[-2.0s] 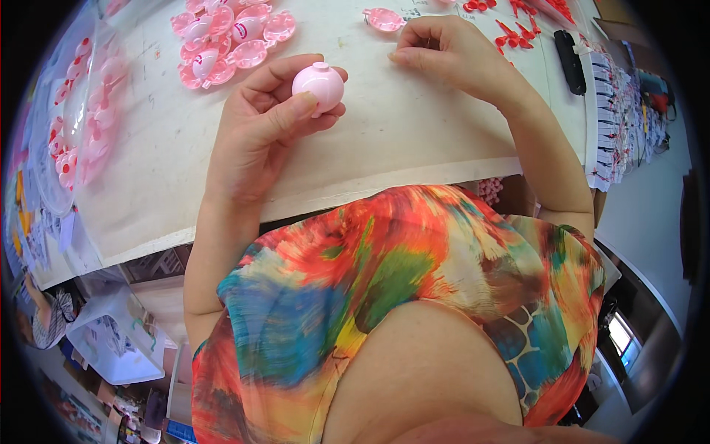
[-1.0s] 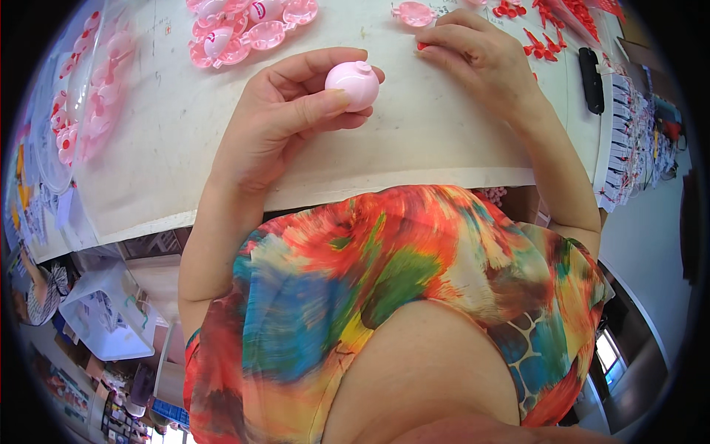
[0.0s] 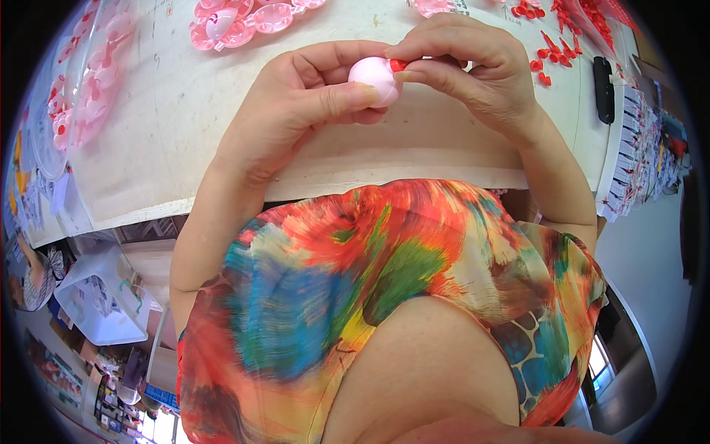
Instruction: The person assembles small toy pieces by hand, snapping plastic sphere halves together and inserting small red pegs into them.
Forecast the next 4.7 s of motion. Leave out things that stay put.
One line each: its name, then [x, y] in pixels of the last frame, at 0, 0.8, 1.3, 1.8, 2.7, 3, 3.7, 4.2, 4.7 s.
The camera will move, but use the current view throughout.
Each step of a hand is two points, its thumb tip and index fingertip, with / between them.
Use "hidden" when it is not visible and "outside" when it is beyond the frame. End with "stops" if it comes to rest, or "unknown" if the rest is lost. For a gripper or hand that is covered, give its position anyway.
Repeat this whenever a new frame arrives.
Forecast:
pink plastic toy ball: [374, 82] [374, 81] [378, 84] [375, 85] [381, 85] [382, 88] [379, 78] [356, 83] [364, 66]
short red plastic cap: [397, 65] [399, 65] [405, 71] [400, 72] [409, 74] [412, 77] [402, 65] [366, 66] [365, 39]
left hand: [381, 91]/[390, 53] [382, 87]/[384, 51] [386, 90]/[386, 58] [384, 88]/[385, 57] [384, 88]/[387, 57] [388, 92]/[389, 60] [380, 83]/[387, 55] [344, 84]/[359, 51] [365, 71]/[367, 30]
right hand: [412, 76]/[398, 57] [414, 72]/[397, 56] [416, 77]/[407, 60] [415, 80]/[404, 63] [420, 83]/[408, 62] [419, 90]/[411, 63] [422, 79]/[410, 45] [523, 37]/[521, 15] [550, 31]/[547, 17]

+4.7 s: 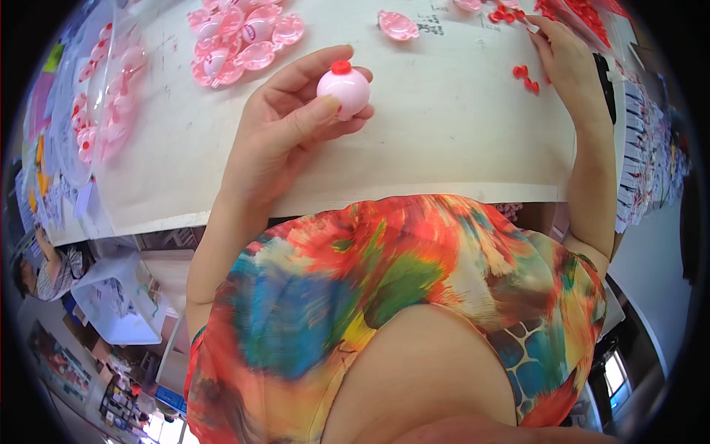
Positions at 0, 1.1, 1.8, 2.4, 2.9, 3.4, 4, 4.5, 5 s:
pink plastic toy ball: [343, 93] [353, 102] [417, 243] [413, 203] [411, 204] [418, 232] [411, 234] [346, 131] [351, 103]
short red plastic cap: [342, 68] [349, 75] [425, 226] [418, 187] [415, 188] [415, 219] [390, 234] hidden hidden
long red plastic peg: hidden hidden hidden hidden hidden hidden hidden [460, 25] [452, 4]
left hand: [340, 99]/[346, 57] [344, 106]/[361, 72] [414, 250]/[425, 222] [410, 199]/[415, 216] [406, 202]/[416, 213] [415, 242]/[428, 214] [413, 258]/[421, 203] [336, 141]/[350, 94] [331, 103]/[356, 61]
right hand: [539, 32]/[535, 18] [414, 148]/[409, 127] [436, 244]/[411, 256] [428, 199]/[412, 218] [434, 198]/[406, 216] [429, 238]/[407, 221] [412, 243]/[422, 225] [492, 36]/[487, 14] [452, 19]/[450, 8]

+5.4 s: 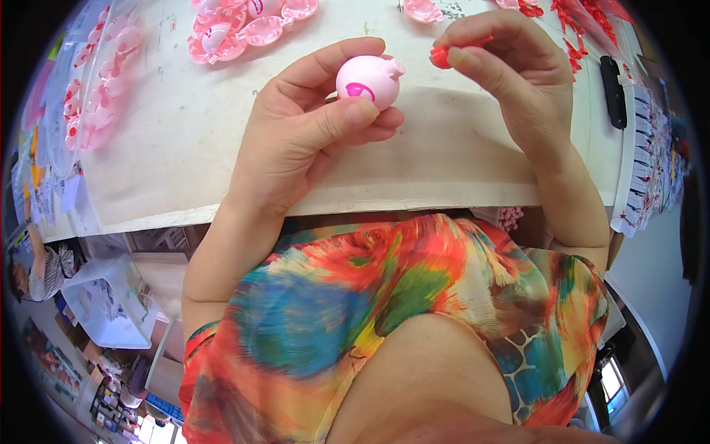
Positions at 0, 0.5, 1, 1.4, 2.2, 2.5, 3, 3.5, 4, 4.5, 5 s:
pink plastic toy ball: [368, 83] [377, 96] [379, 100] [379, 101] [382, 103] [381, 103] [372, 107] [376, 103] [398, 136] [412, 204] [415, 244]
short red plastic cap: hidden hidden hidden hidden [352, 103] hidden hidden hidden hidden [387, 203] [393, 240]
long red plastic peg: [446, 54] [430, 79] [426, 86] [427, 90] [427, 96] [425, 94] [411, 98] [413, 89] [438, 110] [442, 200] [443, 242]
left hand: [371, 94]/[377, 46] [381, 100]/[386, 63] [382, 106]/[389, 69] [383, 105]/[391, 71] [387, 109]/[392, 74] [386, 106]/[391, 75] [373, 110]/[384, 80] [383, 110]/[388, 76] [391, 128]/[405, 100] [421, 230]/[429, 172] [422, 256]/[435, 223]
right hand: [465, 55]/[456, 37] [449, 85]/[444, 65] [449, 92]/[445, 71] [448, 98]/[434, 77] [431, 95]/[433, 89] [436, 91]/[443, 107] [419, 89]/[426, 110] [424, 86]/[425, 102] [495, 123]/[494, 94] [448, 214]/[450, 198] [451, 250]/[446, 240]

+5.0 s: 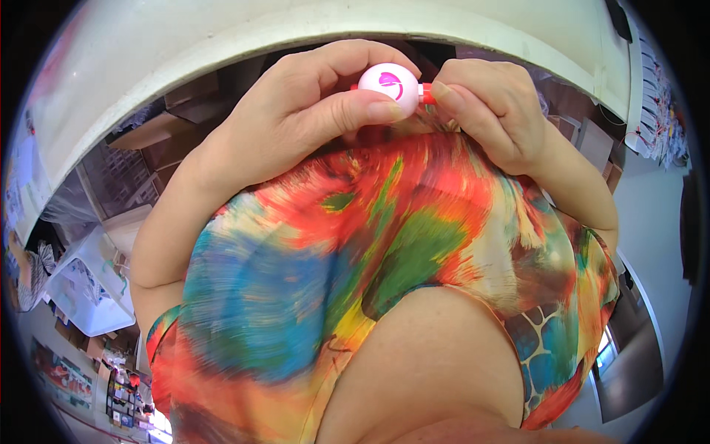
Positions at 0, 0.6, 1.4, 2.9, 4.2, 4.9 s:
pink plastic toy ball: [388, 92] [396, 105] [403, 92] [407, 105] [422, 76] [406, 84]
short red plastic cap: [355, 88] [364, 91] [375, 95] hidden hidden [378, 93]
long red plastic peg: [429, 93] [425, 105] [435, 93] [431, 103] [458, 56] [443, 78]
left hand: [399, 98]/[415, 71] [410, 114]/[417, 97] [417, 111]/[415, 80] [402, 116]/[404, 98] [452, 107]/[450, 78] [435, 139]/[432, 72]
right hand: [444, 96]/[435, 99] [430, 104]/[430, 116] [451, 90]/[439, 106] [437, 102]/[432, 109] [485, 62]/[460, 62] [451, 59]/[460, 97]

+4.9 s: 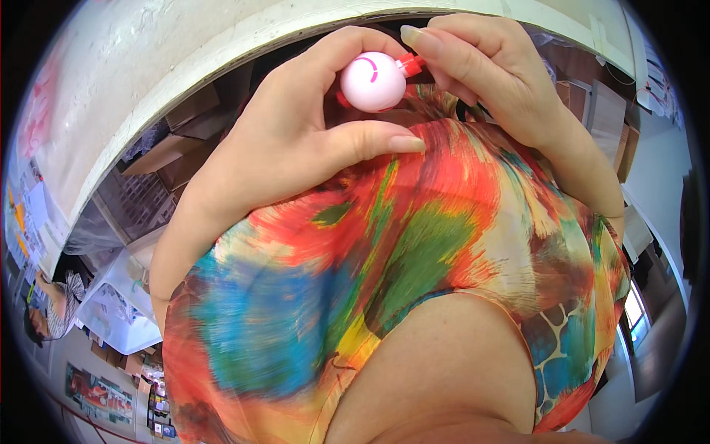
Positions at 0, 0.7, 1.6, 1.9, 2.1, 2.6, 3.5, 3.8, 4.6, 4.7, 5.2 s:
pink plastic toy ball: [373, 82] [376, 109] [364, 82] [357, 85] [359, 81] [360, 86] [363, 89] [366, 89] stops
long red plastic peg: [415, 65] [405, 102] [416, 59] [407, 68] [406, 72] [415, 80] [406, 83] [408, 83] [414, 84] [414, 85] [407, 82]
left hand: [413, 140]/[402, 61] [382, 118]/[379, 96] [382, 117]/[389, 57] [379, 114]/[392, 52] [372, 112]/[382, 57] [382, 114]/[385, 59] [380, 89]/[392, 70] [382, 81]/[396, 75] [391, 92]/[403, 79] [391, 91]/[403, 79] [386, 95]/[399, 79]
right hand: [418, 42]/[441, 83] [414, 115]/[420, 102] [430, 74]/[422, 50] [428, 79]/[413, 57] [427, 84]/[412, 61] [432, 93]/[416, 71] [437, 92]/[406, 65] [439, 91]/[407, 60] [426, 95]/[436, 87] [425, 97]/[439, 87] [422, 79]/[430, 93]

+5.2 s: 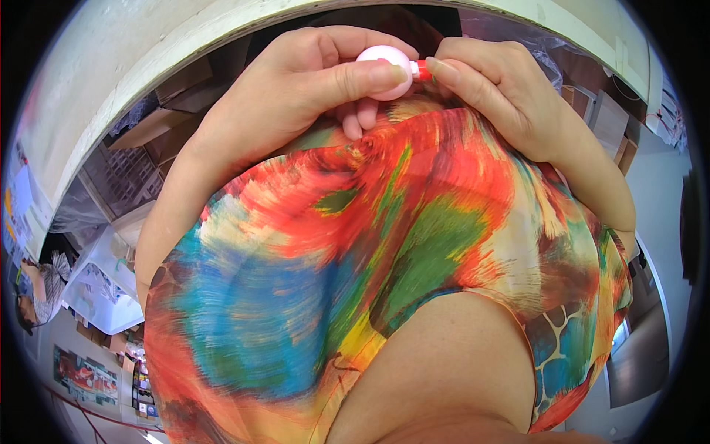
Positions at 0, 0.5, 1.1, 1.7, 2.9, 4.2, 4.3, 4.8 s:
pink plastic toy ball: [384, 72] [395, 75] [395, 92] hidden hidden hidden hidden hidden
long red plastic peg: [425, 70] [440, 72] [425, 91] hidden hidden hidden hidden hidden
left hand: [403, 81]/[415, 65] [407, 106]/[415, 61] [405, 113]/[411, 73] unknown
right hand: [443, 69]/[447, 84] [460, 74]/[443, 80] [432, 90]/[432, 97] [446, 5]/outside outside unknown

